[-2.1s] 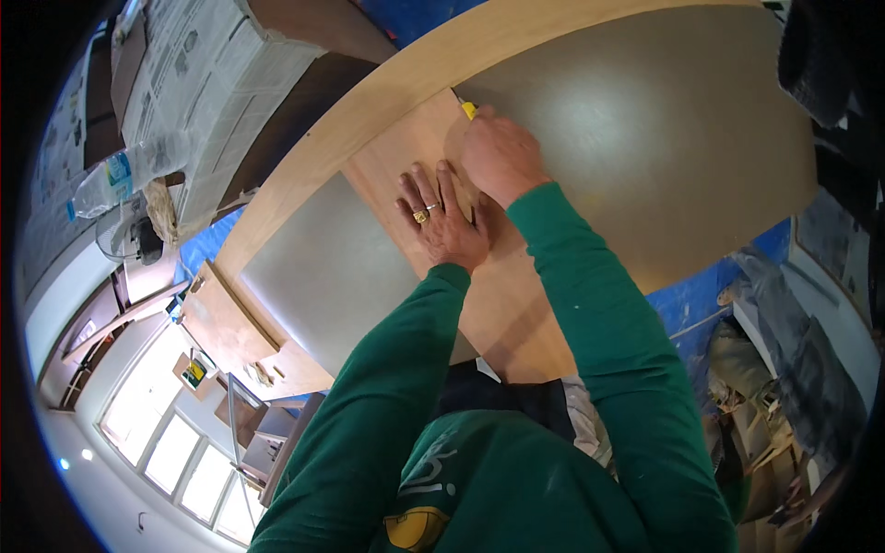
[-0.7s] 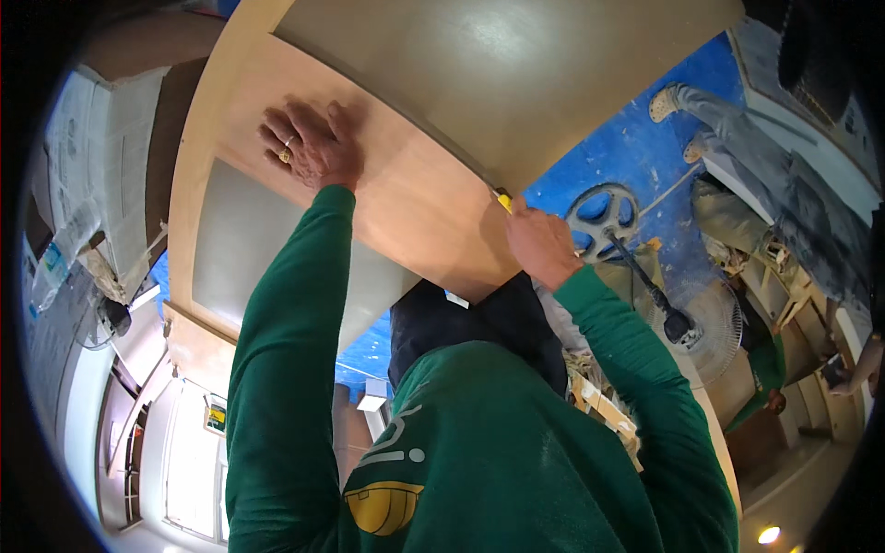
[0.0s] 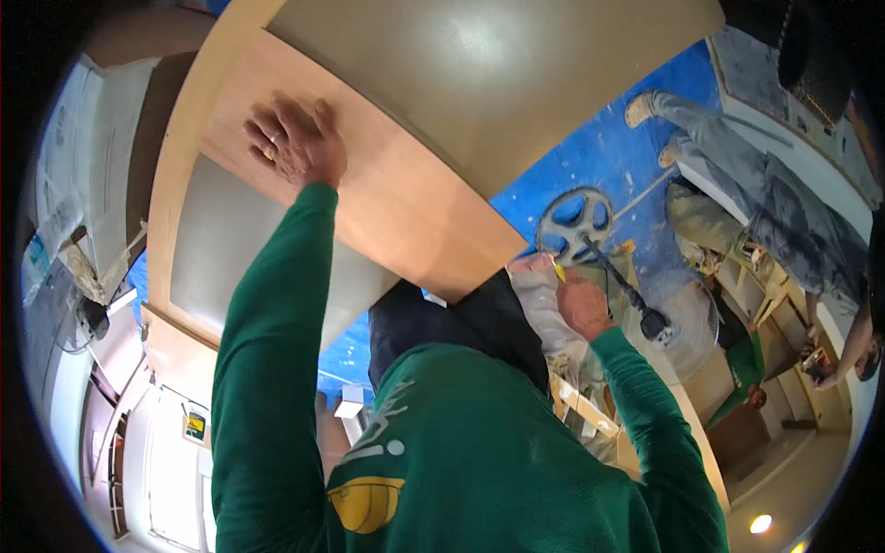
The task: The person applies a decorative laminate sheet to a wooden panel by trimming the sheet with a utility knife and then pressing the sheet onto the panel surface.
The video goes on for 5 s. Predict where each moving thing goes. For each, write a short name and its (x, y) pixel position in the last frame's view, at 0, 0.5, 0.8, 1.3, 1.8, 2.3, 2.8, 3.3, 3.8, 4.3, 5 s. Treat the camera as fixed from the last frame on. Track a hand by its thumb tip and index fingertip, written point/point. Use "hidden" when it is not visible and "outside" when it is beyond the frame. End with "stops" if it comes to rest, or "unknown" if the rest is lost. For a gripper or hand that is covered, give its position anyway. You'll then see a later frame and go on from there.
yellow utility knife: (560, 272) (504, 215) (496, 214) (563, 268) (524, 218) (539, 241) (613, 210) (640, 140) (646, 117) (542, 201) (447, 103)
long narrow plywood board: (376, 180) (376, 180) (376, 180) (376, 180) (364, 160) (387, 160) (450, 96) (502, 38) (512, 27) (506, 19) (506, 19)
grey-brown laminate sheet: (228, 249) (228, 249) (228, 249) (228, 249) (228, 249) (228, 249) (228, 249) (228, 249) (303, 208) (301, 232) (287, 224)
right hand: (564, 281)/(568, 269) (505, 225)/(517, 227) (498, 225)/(510, 226) (560, 289)/(568, 281) (502, 233)/(512, 229) (513, 262)/(528, 252) (588, 218)/(596, 218) (622, 134)/(629, 141) (627, 128)/(633, 127) (527, 212)/(547, 211) (448, 122)/(462, 114)

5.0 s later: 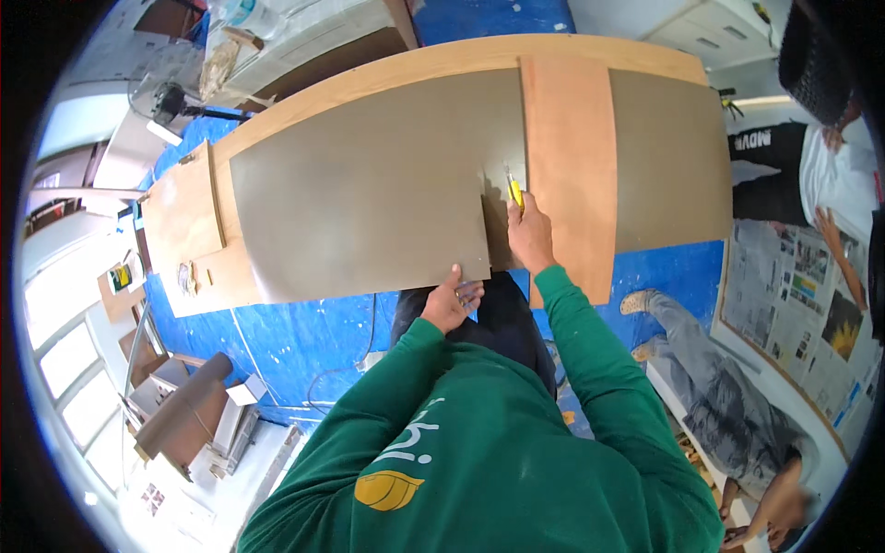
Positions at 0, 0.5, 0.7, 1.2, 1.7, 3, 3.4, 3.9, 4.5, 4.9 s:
yellow utility knife: (516, 192) (492, 269) (496, 273) (490, 142) (467, 103) stops
grey-brown laminate sheet: (366, 191) (370, 206) (382, 203) stops
left hand: (463, 268)/(469, 275) (421, 110)/(408, 90) (432, 114)/(418, 87) (451, 98)/(446, 81) stops
right hand: (510, 202)/(519, 204) (480, 274)/(480, 280) (484, 275)/(484, 281) (484, 149)/(493, 154) (465, 112)/(473, 118) stops

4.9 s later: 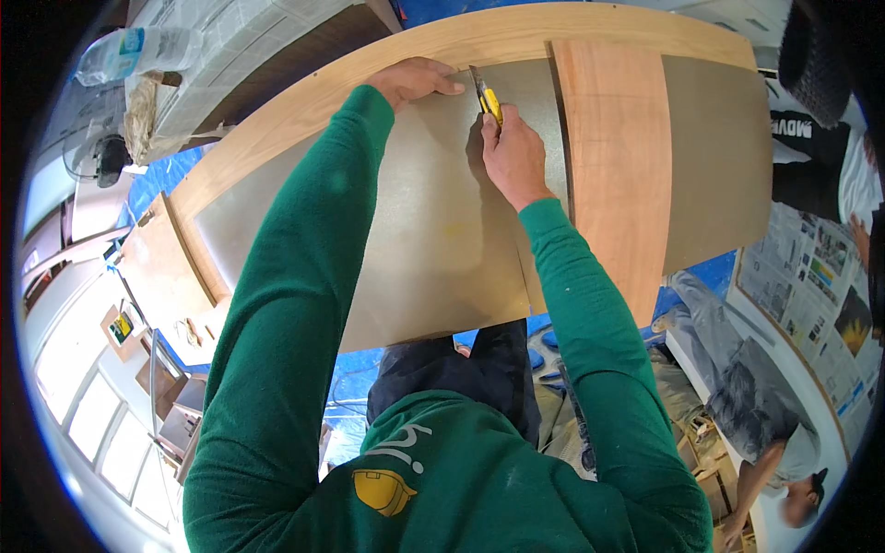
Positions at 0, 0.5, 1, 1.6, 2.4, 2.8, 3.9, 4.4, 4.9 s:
yellow utility knife: (489, 102) (486, 102) (482, 102) (582, 263) (513, 205) (516, 217) (622, 263) (590, 481) hidden
grey-brown laminate sheet: (384, 228) (385, 230) (383, 235) (385, 228) (375, 233) (376, 234) (187, 353) (170, 472) (172, 514)
left hand: (462, 90)/(449, 73) (466, 92)/(452, 74) (467, 98)/(455, 87) (445, 102)/(442, 83) (409, 120)/(401, 86) (413, 117)/(405, 80) unknown
right hand: (486, 117)/(499, 119) (484, 118)/(497, 120) (485, 124)/(496, 121) (576, 281)/(579, 275) (514, 220)/(525, 215) (518, 235)/(529, 228) (576, 286)/(597, 244) (311, 520)/(110, 463) (224, 400)/(230, 363)

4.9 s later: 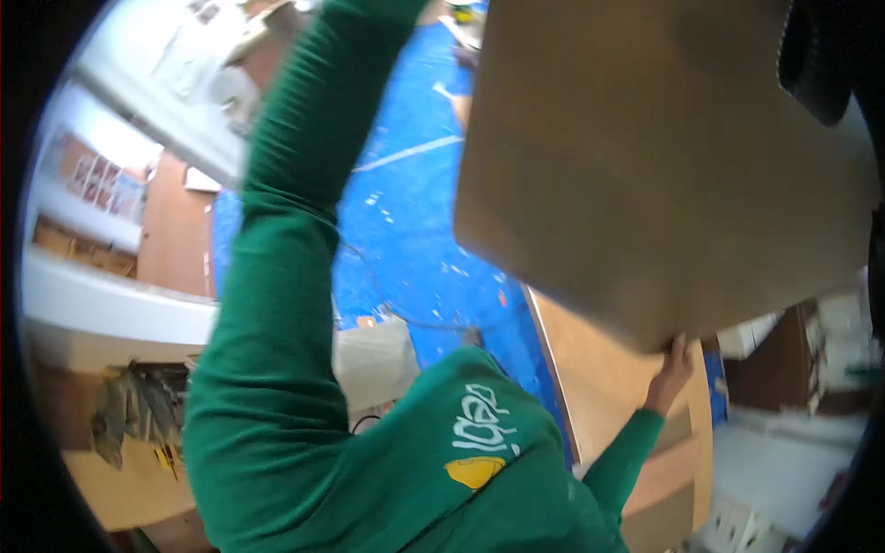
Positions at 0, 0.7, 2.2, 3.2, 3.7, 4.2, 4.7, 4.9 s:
grey-brown laminate sheet: (650, 166) (528, 25) outside outside outside outside (282, 12) (285, 22)
left hand: outside outside outside outside outside outside (297, 3)/(300, 4) (298, 10)/(300, 11)
right hand: (693, 343)/(686, 338) (698, 207)/(691, 210) (487, 16)/(485, 19) outside unknown

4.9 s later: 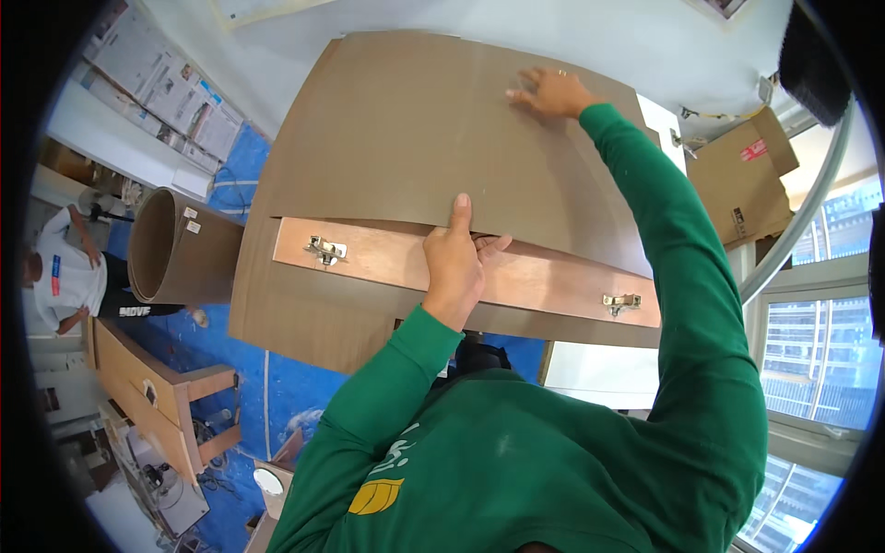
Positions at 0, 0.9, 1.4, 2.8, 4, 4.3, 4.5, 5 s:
grey-brown laminate sheet: (449, 145) (466, 159) (442, 199) stops
plywood cabinet door with hinges: (135, 408) (135, 408) (135, 408) (135, 408) (135, 408) (135, 408) (169, 427) (160, 441)
left hand: (464, 203)/(483, 210) (490, 251)/(487, 239) (489, 264)/(457, 216) (198, 552)/(194, 540) (204, 461)/(202, 461) (209, 450)/(210, 450) (197, 441)/(204, 438) (175, 462)/(181, 460)
right hand: (510, 96)/(525, 71) (541, 169)/(555, 129) (546, 169)/(558, 130) (205, 445)/(207, 429) (221, 352)/(229, 352) (233, 383)/(243, 376) (207, 398)/(218, 396) (183, 397)/(192, 395)

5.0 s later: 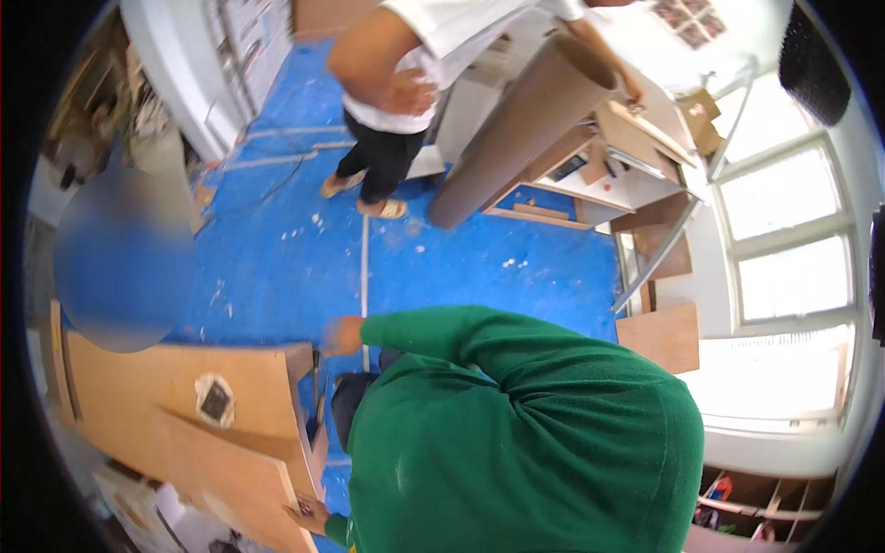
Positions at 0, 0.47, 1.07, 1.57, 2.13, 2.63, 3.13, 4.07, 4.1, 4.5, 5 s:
plywood cabinet door with hinges: (238, 484) (219, 544) (204, 517) (208, 496) (165, 486) (96, 332) (165, 105) outside outside outside outside
left hand: (281, 505)/(284, 498) (279, 498)/(277, 492) (264, 539)/(261, 520) (234, 507)/(236, 492) (186, 442)/(188, 418) (147, 400)/(146, 359) (141, 263)/(159, 227) (322, 28)/(327, 18) (334, 8)/(337, 3) outside outside
right hand: (325, 352)/(339, 345) (239, 442)/(257, 437) (247, 432)/(235, 437) (247, 466)/(247, 438) (275, 470)/(271, 416) (374, 332)/(401, 305) (413, 224)/(414, 212) (667, 176)/(662, 170) (674, 168)/(668, 162) (705, 117)/(689, 124) (704, 92)/(686, 85)

